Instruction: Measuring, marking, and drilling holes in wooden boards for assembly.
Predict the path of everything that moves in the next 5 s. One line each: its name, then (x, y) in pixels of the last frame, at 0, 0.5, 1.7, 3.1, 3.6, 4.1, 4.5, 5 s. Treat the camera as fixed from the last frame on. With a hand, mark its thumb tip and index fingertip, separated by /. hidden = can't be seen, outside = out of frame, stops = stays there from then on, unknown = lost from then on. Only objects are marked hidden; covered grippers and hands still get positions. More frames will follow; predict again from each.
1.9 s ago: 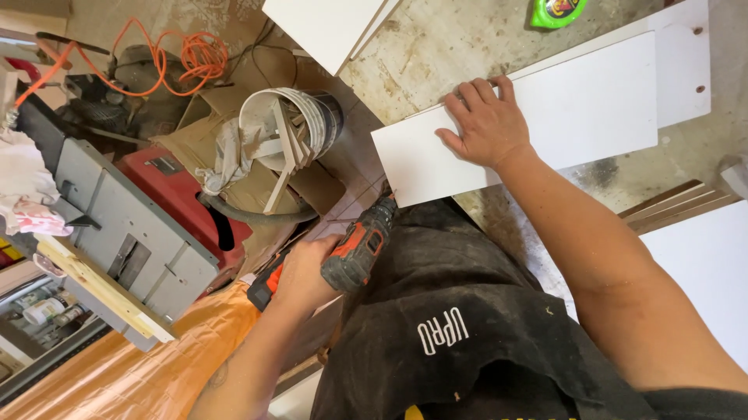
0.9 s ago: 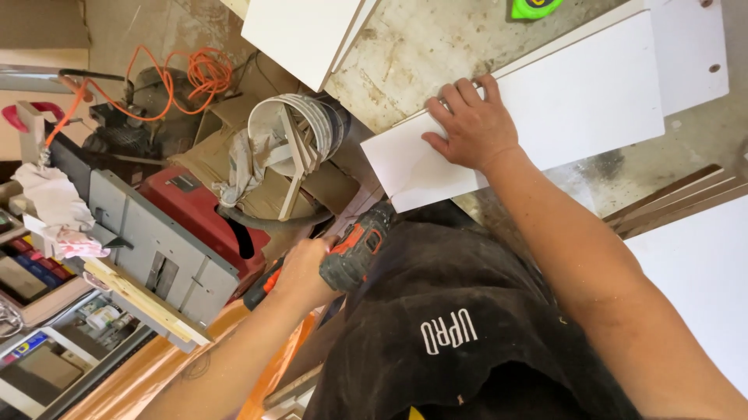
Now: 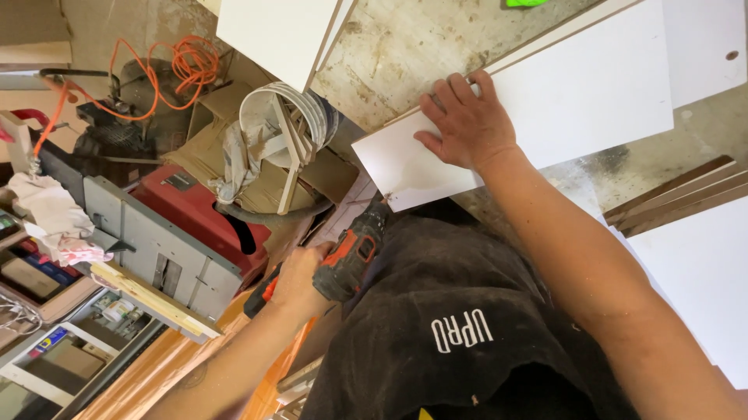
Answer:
orange and black cordless drill: (351, 257) (353, 257) (356, 255) (319, 236) (321, 236) stops
left hand: (331, 274)/(329, 278) (334, 270)/(334, 275) (336, 273)/(341, 272) (320, 263)/(314, 239) (325, 263)/(319, 232) (323, 260)/(317, 233) (322, 256)/(316, 232) (321, 249)/(316, 235)

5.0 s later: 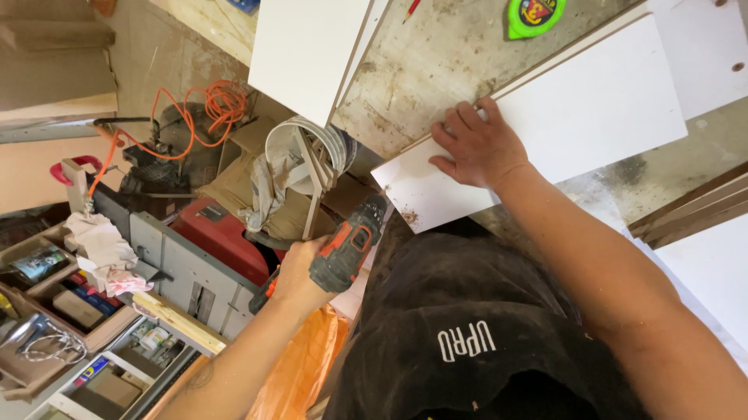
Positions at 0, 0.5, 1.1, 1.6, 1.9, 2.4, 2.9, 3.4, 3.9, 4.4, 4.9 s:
orange and black cordless drill: (345, 250) (347, 243) (349, 241) (350, 237) (350, 233) (308, 274) (289, 302) (297, 308) (312, 311) (361, 319) (374, 296)
white rectangular board with drilled holes: (535, 125) (536, 124) (537, 123) (538, 123) (534, 120) (519, 137) (488, 178) (541, 113) (523, 127) (509, 147) (518, 138)
left hand: (346, 267)/(340, 254) (348, 264)/(343, 250) (350, 259)/(345, 247) (349, 256)/(345, 253) (350, 255)/(343, 251) (316, 304)/(310, 297) (308, 317)/(306, 310) (312, 323)/(310, 315) (329, 331)/(322, 313) (364, 343)/(356, 323) (371, 313)/(369, 289)
right hand: (433, 157)/(444, 128) (433, 157)/(444, 131) (432, 157)/(442, 131) (432, 158)/(442, 130) (433, 158)/(443, 128) (417, 181)/(414, 143) (391, 178)/(396, 148) (733, 58)/(747, 27) (657, 109)/(676, 102) (524, 137)/(554, 117) (426, 179)/(431, 136)

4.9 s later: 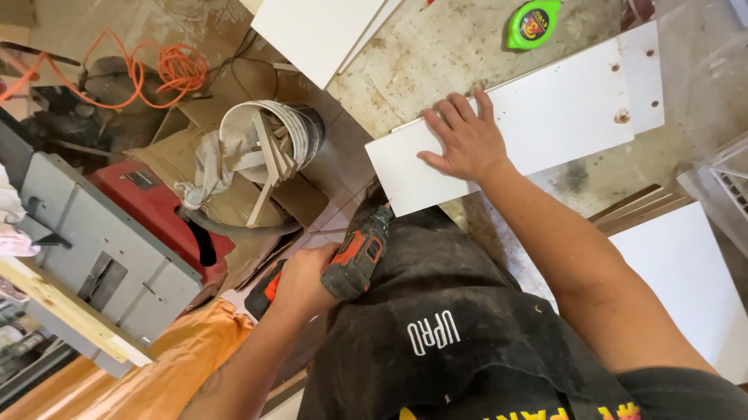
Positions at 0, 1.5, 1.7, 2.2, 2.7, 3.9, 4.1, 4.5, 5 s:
orange and black cordless drill: (354, 259) (361, 252) (360, 252) (363, 251) (361, 250) (372, 241) (370, 241) (371, 239) (373, 234)
white rectangular board with drilled holes: (505, 128) (516, 127) (516, 126) (517, 126) stops
left hand: (351, 274)/(347, 254) (353, 268)/(346, 252) (352, 269)/(345, 252) (358, 262)/(349, 249) (360, 261)/(348, 250) (356, 254)/(357, 259) (354, 255)/(359, 258) (357, 257)/(357, 258) (360, 249)/(360, 255)

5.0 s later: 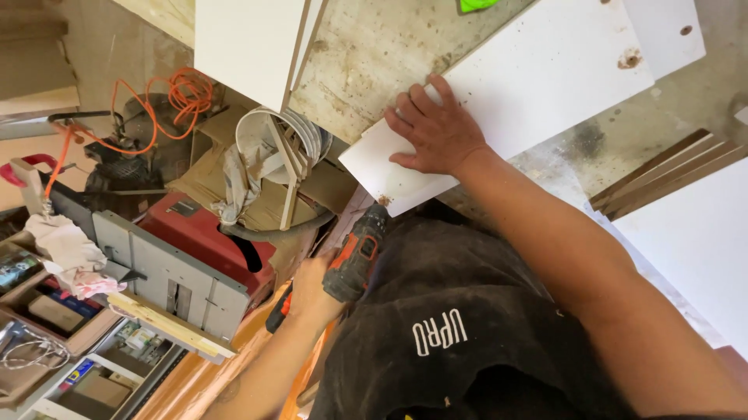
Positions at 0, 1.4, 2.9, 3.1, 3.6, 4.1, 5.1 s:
orange and black cordless drill: (354, 257) (314, 243) (320, 232) (320, 230) (321, 229) (323, 219) (337, 274)
left hand: (342, 275)/(344, 280) (312, 269)/(307, 258) (320, 254)/(312, 254) (322, 252)/(313, 253) (323, 252)/(313, 254) (321, 247)/(314, 255) (335, 295)/(326, 291)

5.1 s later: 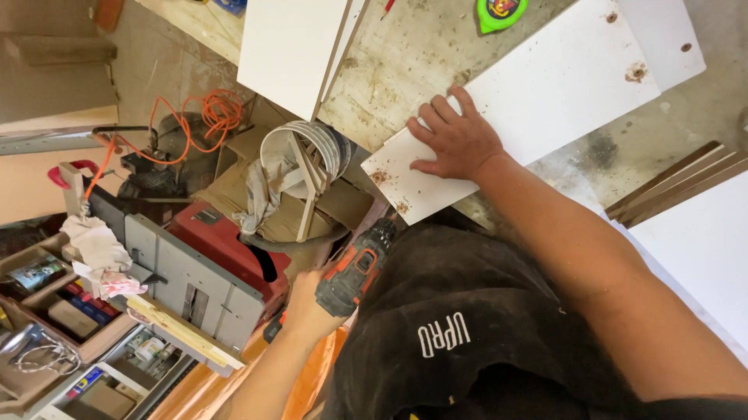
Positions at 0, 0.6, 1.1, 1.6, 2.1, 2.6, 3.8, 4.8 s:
orange and black cordless drill: (354, 271) (370, 262) (371, 253) (341, 277) (302, 307) (318, 305) outside outside
white rectangular board with drilled holes: (514, 110) (513, 113) (518, 109) (507, 112) (487, 126) (487, 126) (485, 125) (477, 124)
left hand: (352, 290)/(343, 287) (369, 281)/(359, 262) (374, 273)/(361, 262) (342, 300)/(341, 290) (327, 320)/(322, 311) (339, 340)/(332, 322) outside outside
right hand: (411, 165)/(416, 123) (410, 164)/(414, 123) (409, 165)/(413, 123) (410, 166)/(408, 120) (380, 260)/(357, 244) (587, 83)/(646, 27) (420, 199)/(427, 205) (426, 198)/(418, 194)

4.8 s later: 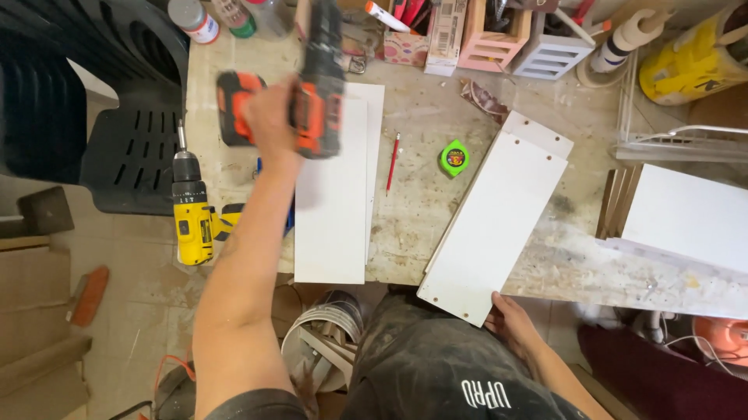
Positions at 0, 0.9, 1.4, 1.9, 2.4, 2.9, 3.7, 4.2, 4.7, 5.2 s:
orange and black cordless drill: (311, 99) (209, 59) (199, 71) (249, 98) stops
white rectangular board with drilled holes: (491, 228) (492, 229) (493, 226) (492, 229) (494, 228) (509, 233) (672, 278) (700, 304) (690, 296) (700, 287)
white rectangular board with drilled holes: (539, 135) (539, 135) (539, 135) (539, 135) (539, 135) (539, 135) (507, 203) (497, 199) (503, 201) (490, 224)
left hand: (300, 92)/(300, 88) (238, 68)/(211, 58) (232, 81)/(206, 77) (307, 161)/(290, 148) (466, 277)/(444, 244) (487, 285)/(456, 262) (550, 250)/(487, 217) (532, 252)/(485, 200) (508, 277)/(460, 225) (480, 298)/(463, 294)
right hand: (492, 293)/(480, 298) (494, 295)/(481, 301) (488, 288)/(473, 296) (492, 291)/(488, 302) (498, 270)/(503, 270) (519, 268)/(516, 262) (681, 291)/(667, 265) (724, 327)/(695, 284) (715, 313)/(688, 274) outside/(711, 261)

